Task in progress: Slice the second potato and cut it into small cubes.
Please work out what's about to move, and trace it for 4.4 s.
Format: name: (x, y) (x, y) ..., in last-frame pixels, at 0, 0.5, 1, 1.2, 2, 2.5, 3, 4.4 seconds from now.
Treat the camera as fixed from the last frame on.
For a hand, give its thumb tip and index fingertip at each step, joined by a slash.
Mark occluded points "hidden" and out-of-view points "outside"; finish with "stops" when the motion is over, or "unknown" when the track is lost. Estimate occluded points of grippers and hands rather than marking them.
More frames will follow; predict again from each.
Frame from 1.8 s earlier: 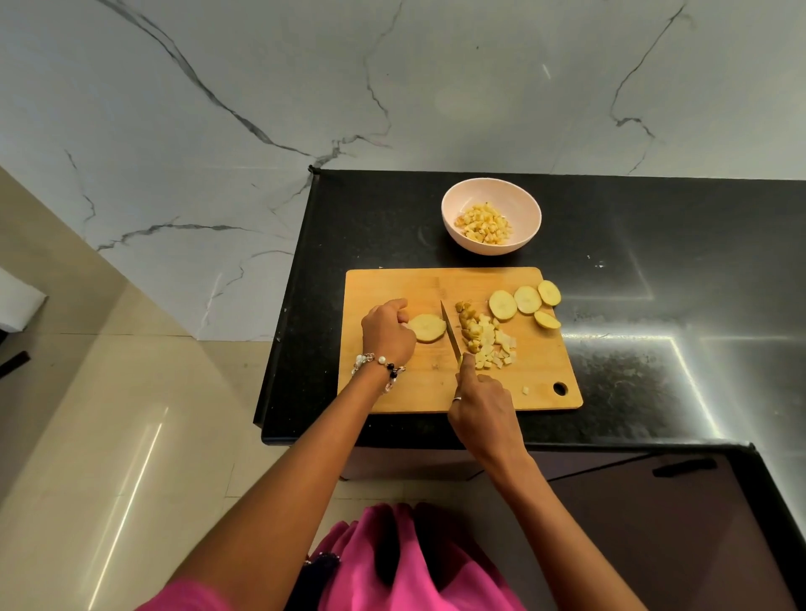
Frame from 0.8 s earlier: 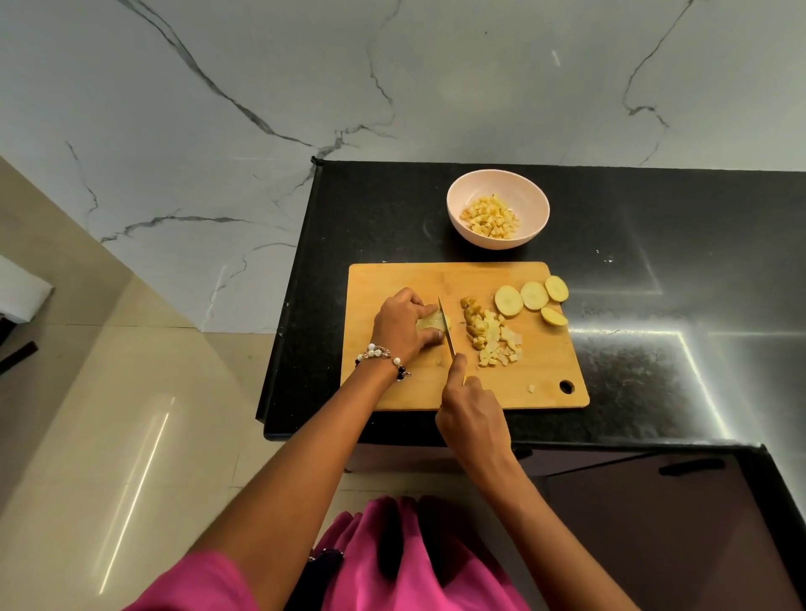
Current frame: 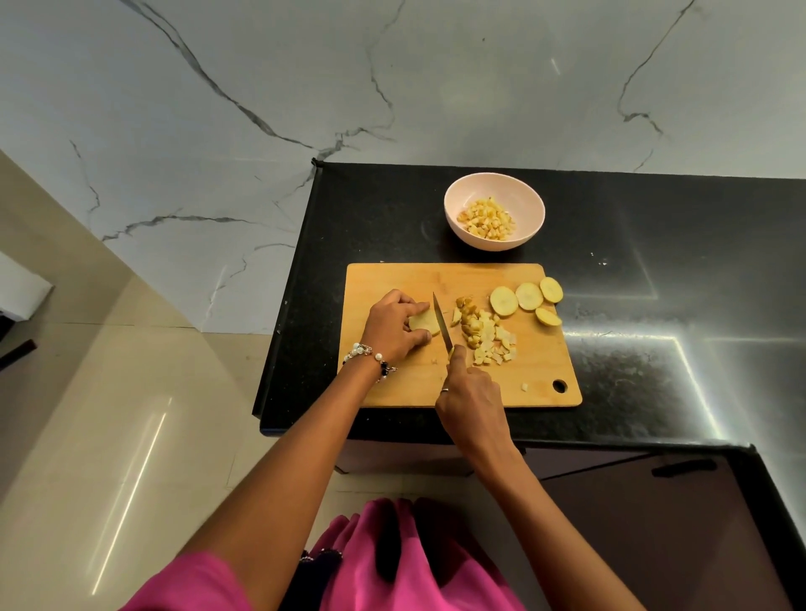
small knife with yellow handle: (446, 334) (437, 323) (458, 337) (445, 337) (444, 345) (434, 335) (428, 334) (428, 338)
left hand: (433, 333)/(424, 298) (434, 332)/(426, 301) (431, 333)/(424, 299) (429, 334)/(419, 299) (427, 331)/(417, 302) (422, 331)/(413, 302) (421, 329)/(413, 304) (417, 327)/(405, 289)
right hand: (459, 373)/(464, 331) (450, 389)/(454, 350) (469, 384)/(477, 339) (457, 379)/(462, 337) (458, 399)/(461, 355) (447, 376)/(453, 334) (444, 400)/(447, 357) (438, 379)/(445, 336)

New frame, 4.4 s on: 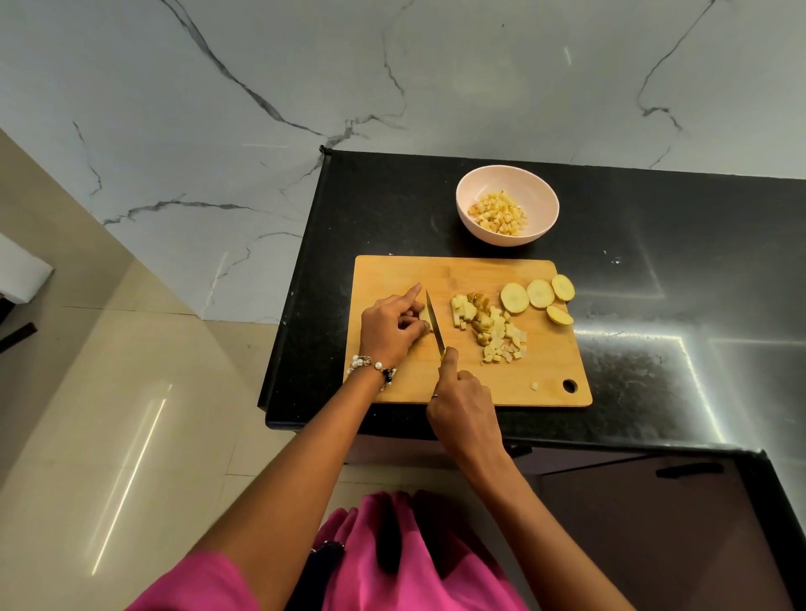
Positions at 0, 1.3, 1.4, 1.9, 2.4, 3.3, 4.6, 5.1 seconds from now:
small knife with yellow handle: (438, 334) (431, 331) (429, 330) (436, 344) (422, 341) (509, 327) (577, 325) (520, 320)
round potato slice: (514, 297) (514, 297) (514, 297) (514, 297) (514, 297) (514, 297) (522, 295) (449, 272)
left hand: (426, 323)/(415, 284) (422, 318)/(409, 280) (422, 317)/(411, 280) (423, 318)/(411, 280) (384, 299)/(382, 286) (457, 326)/(493, 288) (525, 311)/(520, 276) (465, 281)/(446, 248)
right hand: (448, 377)/(455, 333) (442, 374)/(449, 332) (443, 375)/(448, 333) (453, 399)/(457, 352) (436, 383)/(442, 338) (519, 350)/(524, 323) (589, 348)/(586, 328) (534, 345)/(532, 322)

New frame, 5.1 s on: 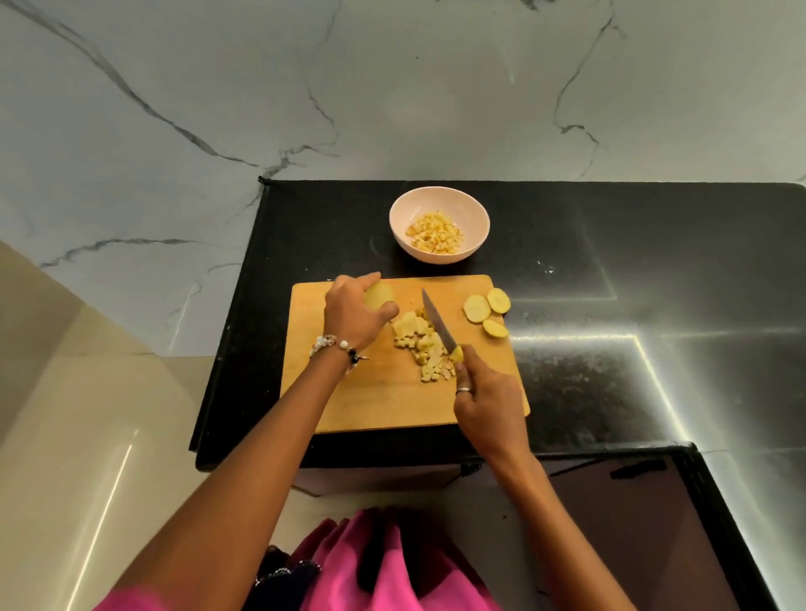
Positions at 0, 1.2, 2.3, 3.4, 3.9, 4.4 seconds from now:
small knife with yellow handle: (447, 338) (389, 356) (386, 376) (376, 359) (374, 373) (369, 361)
round potato slice: (378, 295) (366, 345) stops
left hand: (395, 303)/(376, 271) (378, 362)/(364, 313) (376, 362)/(361, 314) (370, 364)/(355, 312) (368, 357)/(353, 313) (364, 356)/(341, 308)
right hand: (461, 362)/(460, 339) (402, 403)/(408, 374) (399, 457)/(406, 410) (390, 398)/(394, 358) (389, 456)/(390, 408) (385, 399)/(390, 356)

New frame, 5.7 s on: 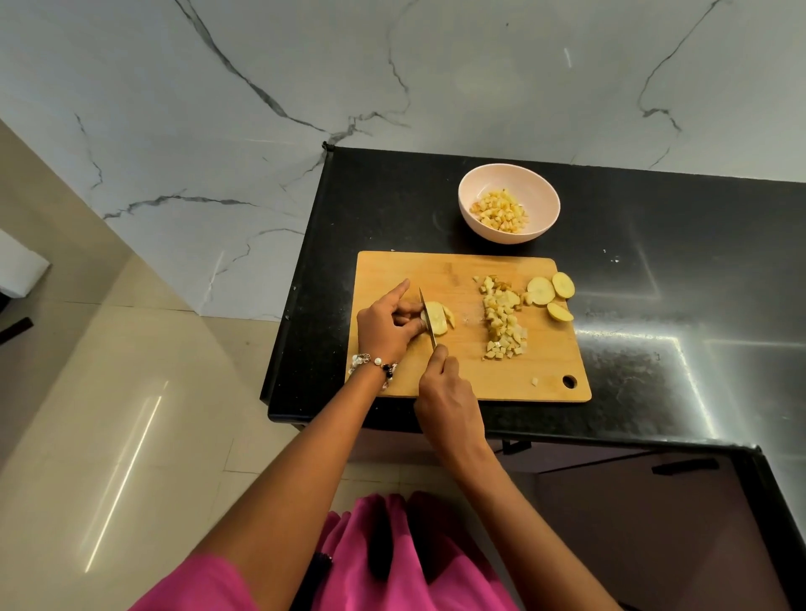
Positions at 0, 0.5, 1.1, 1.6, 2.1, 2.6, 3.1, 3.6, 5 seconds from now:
small knife with yellow handle: (432, 331) (469, 330) (477, 328) (461, 318) (465, 335) (460, 332) (454, 328) (473, 333) (442, 330)
left hand: (430, 318)/(405, 280) (422, 319)/(446, 285) (433, 328)/(438, 296) (445, 329)/(441, 294) (436, 343)/(436, 297) (451, 330)/(443, 293) (449, 327)/(441, 293) (445, 335)/(432, 295) (437, 332)/(426, 303)
right hand: (444, 404)/(446, 365) (476, 360)/(481, 334) (484, 355)/(488, 335) (473, 350)/(478, 321) (472, 377)/(481, 354) (466, 371)/(476, 341) (461, 408)/(468, 365) (483, 379)/(491, 339) (458, 408)/(460, 363)

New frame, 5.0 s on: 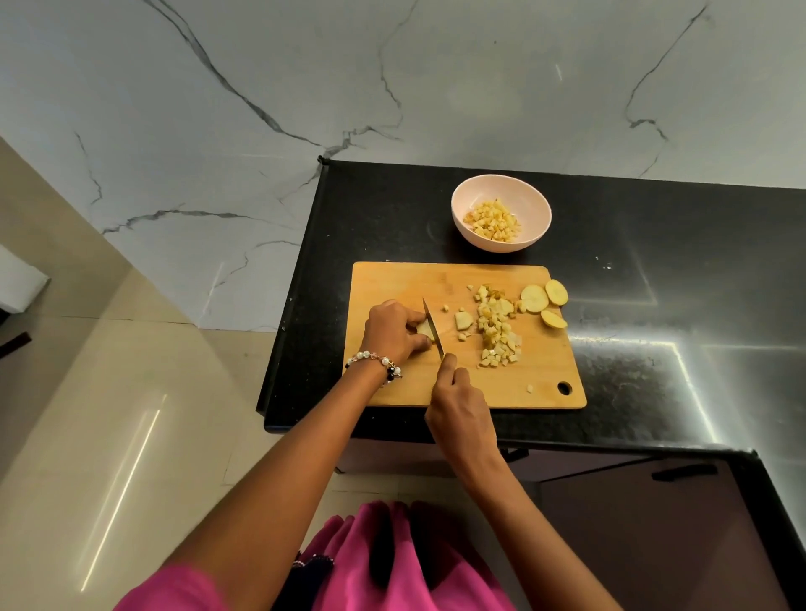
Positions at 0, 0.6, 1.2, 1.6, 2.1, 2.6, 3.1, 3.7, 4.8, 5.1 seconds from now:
small knife with yellow handle: (437, 339) (461, 346) (435, 342) (433, 342) (445, 343) (425, 340) (428, 353) (456, 336) (596, 315) (598, 311)
left hand: (432, 341)/(421, 312) (432, 339)/(419, 313) (429, 339)/(417, 318) (429, 339)/(417, 319) (429, 341)/(414, 318) (424, 336)/(416, 323) (414, 337)/(409, 318) (392, 316)/(391, 306) (569, 281)/(561, 263) (561, 293)/(569, 266)
right hand: (454, 416)/(455, 371) (473, 414)/(479, 370) (455, 412)/(454, 368) (450, 412)/(451, 370) (461, 398)/(465, 362) (442, 417)/(445, 372) (442, 406)/(446, 370) (472, 383)/(479, 342) (604, 342)/(589, 336) (603, 339)/(583, 338)

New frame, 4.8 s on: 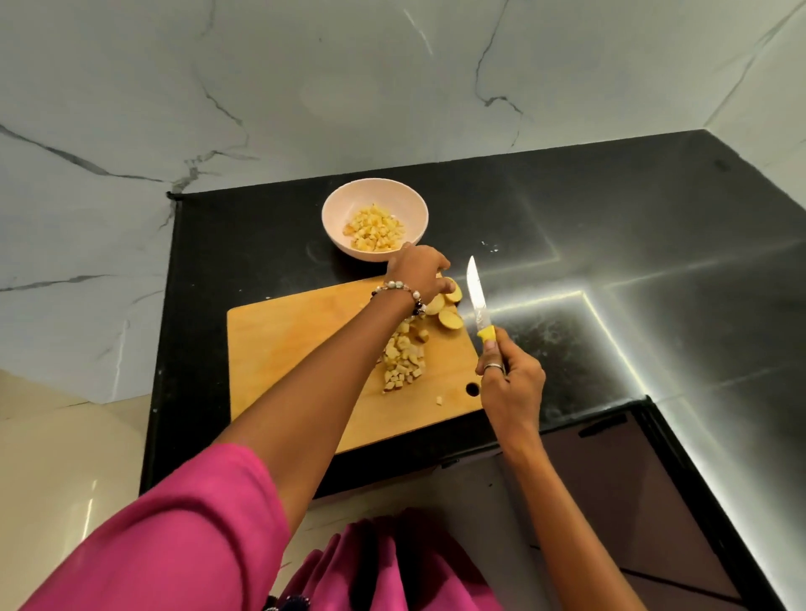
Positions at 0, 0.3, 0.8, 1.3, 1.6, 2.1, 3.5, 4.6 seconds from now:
small knife with yellow handle: (481, 312) (482, 308) (475, 304) (341, 389) (371, 362) (334, 367) (332, 373) (321, 368)
thick potato slice with skin: (452, 290) (453, 287) (425, 272) (279, 340) (299, 354) (306, 356) stops
pile of diced potato: (403, 354) (403, 354) (403, 354) (403, 354) (390, 340) (381, 347) stops
left hand: (455, 279)/(445, 261) (452, 290)/(456, 260) (426, 265)/(432, 253) (275, 335)/(265, 318) (294, 349)/(289, 328) (318, 367)/(303, 324) (324, 366)/(306, 330) (316, 365)/(300, 333)
right hand: (493, 339)/(481, 334) (492, 335)/(475, 338) (484, 333)/(468, 335) (368, 444)/(366, 403) (400, 425)/(401, 385) (349, 397)/(355, 364) (353, 422)/(355, 381) (339, 400)/(339, 357)

